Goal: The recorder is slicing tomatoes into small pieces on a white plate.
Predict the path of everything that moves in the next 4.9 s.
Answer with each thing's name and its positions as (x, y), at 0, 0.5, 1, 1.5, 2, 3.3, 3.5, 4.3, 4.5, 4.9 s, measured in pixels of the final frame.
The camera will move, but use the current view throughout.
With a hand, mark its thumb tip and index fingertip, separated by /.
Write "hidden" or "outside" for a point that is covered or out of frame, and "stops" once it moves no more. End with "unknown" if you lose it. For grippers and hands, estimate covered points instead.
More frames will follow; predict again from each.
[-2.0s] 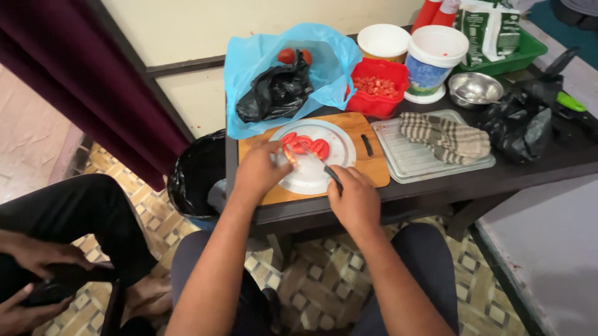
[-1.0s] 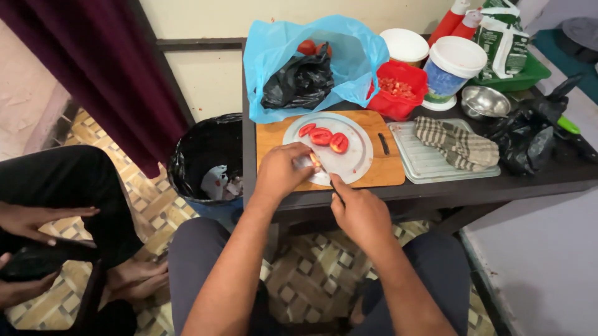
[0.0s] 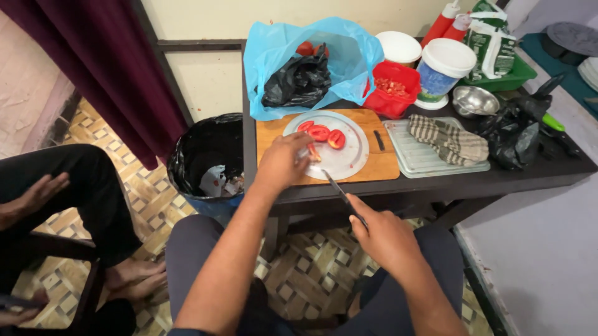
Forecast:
black-handled kitchen knife: (344, 197) (339, 178) (338, 177) (337, 175) (335, 171) (345, 175) (337, 174) (342, 175) (339, 174) (331, 168)
left hand: (309, 160)/(309, 140) (308, 156)/(309, 152) (319, 159)/(317, 152) (321, 156)/(317, 151) (319, 157)/(317, 150) (317, 155)/(313, 147) (316, 155)/(314, 150) stops
right hand: (353, 221)/(350, 193) (343, 199)/(346, 175) (340, 196)/(342, 173) (341, 195)/(342, 172) (338, 192)/(338, 172) (351, 198)/(350, 175) (344, 197)/(343, 175) (350, 200)/(348, 175) (345, 196)/(344, 171) (335, 188)/(334, 166)

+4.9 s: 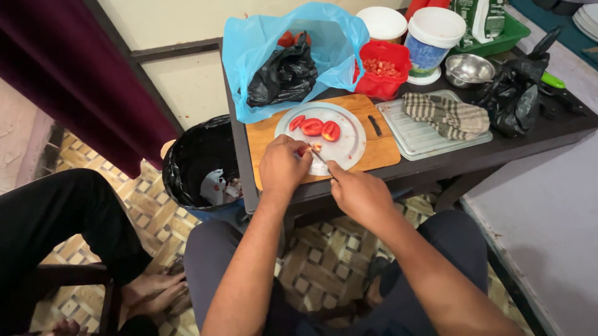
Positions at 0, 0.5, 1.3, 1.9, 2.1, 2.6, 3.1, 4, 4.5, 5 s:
black-handled kitchen knife: (326, 164) (339, 173) (323, 166) (343, 177) (334, 174) (318, 166) (333, 168) (333, 172) (338, 168) (333, 168)
left hand: (310, 155)/(308, 151) (309, 155)/(306, 150) (307, 155)/(305, 152) (308, 157)/(302, 148) (305, 156)/(303, 150) (303, 154)/(302, 147) (305, 157)/(298, 143) (304, 155)/(301, 150) (306, 155)/(302, 152) (303, 156)/(300, 143)
right hand: (333, 185)/(329, 162) (347, 194)/(343, 170) (328, 182)/(325, 160) (352, 199)/(349, 172) (340, 194)/(337, 168) (325, 183)/(322, 161) (340, 191)/(337, 166) (341, 193)/(338, 171) (344, 187)/(343, 164) (340, 187)/(338, 164)

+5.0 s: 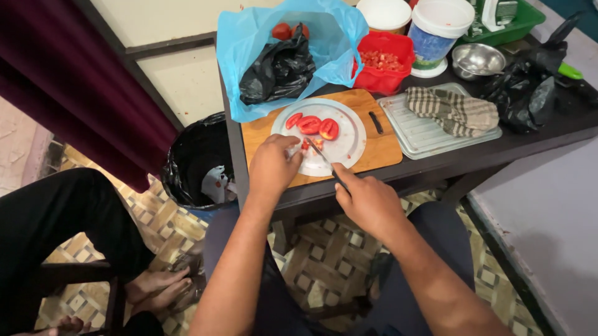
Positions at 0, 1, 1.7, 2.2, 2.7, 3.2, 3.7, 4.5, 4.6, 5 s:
black-handled kitchen knife: (331, 167) (318, 167) (356, 169) (373, 170) (356, 171) (335, 182) (322, 177) (324, 169) stops
thick red tomato piece: (309, 124) (309, 124) (309, 124) (309, 124) (309, 124) (310, 133) (304, 123) (297, 157) stops
left hand: (300, 155)/(297, 142) (303, 153)/(301, 146) (305, 145)/(308, 137) (344, 159)/(325, 125) (305, 130)/(295, 128) (303, 147)/(312, 130) (305, 128)/(301, 117) (301, 164)/(298, 152) (301, 163)/(298, 148) (303, 166)/(288, 140)
right hand: (338, 188)/(336, 163) (325, 186)/(323, 164) (364, 188)/(359, 161) (376, 188)/(378, 165) (360, 188)/(360, 166) (340, 199)/(343, 184) (325, 190)/(329, 180) (327, 184)/(330, 169) stops

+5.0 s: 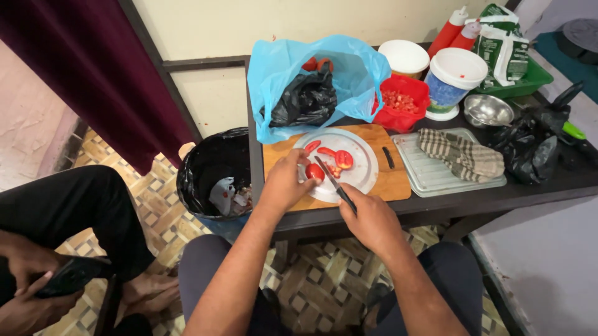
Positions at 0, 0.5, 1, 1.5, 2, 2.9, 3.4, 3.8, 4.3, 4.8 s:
black-handled kitchen knife: (336, 187) (337, 182) (344, 180) (341, 180) (337, 185) (347, 194) (324, 176) (337, 200) (330, 185) (337, 198)
left hand: (316, 181)/(305, 155) (317, 181)/(308, 154) (314, 181)/(310, 156) (315, 180)/(314, 158) (317, 180)/(316, 159) (317, 180)/(315, 163) (313, 179)/(311, 161) stops
right hand: (341, 202)/(342, 184) (342, 195)/(341, 181) (349, 193)/(349, 180) (346, 194)/(345, 178) (341, 203)/(341, 181) (351, 213)/(351, 189) (328, 192)/(327, 172) (348, 228)/(345, 200) (335, 205)/(334, 179) (344, 224)/(343, 195)

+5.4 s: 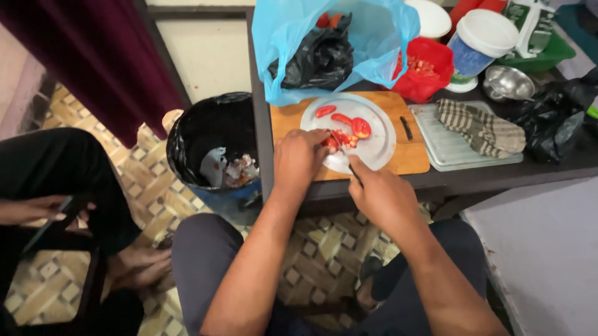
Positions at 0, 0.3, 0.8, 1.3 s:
black-handled kitchen knife: (349, 163) (344, 162) (366, 180) (369, 182)
thick red tomato piece: (331, 143) (332, 140) (342, 138) (338, 145)
left hand: (329, 152)/(326, 135) (332, 151)/(326, 132) (325, 137)/(336, 119) (329, 150)/(337, 142)
right hand: (354, 181)/(352, 156) (347, 177)/(346, 156) (378, 210)/(375, 184) (383, 210)/(380, 182)

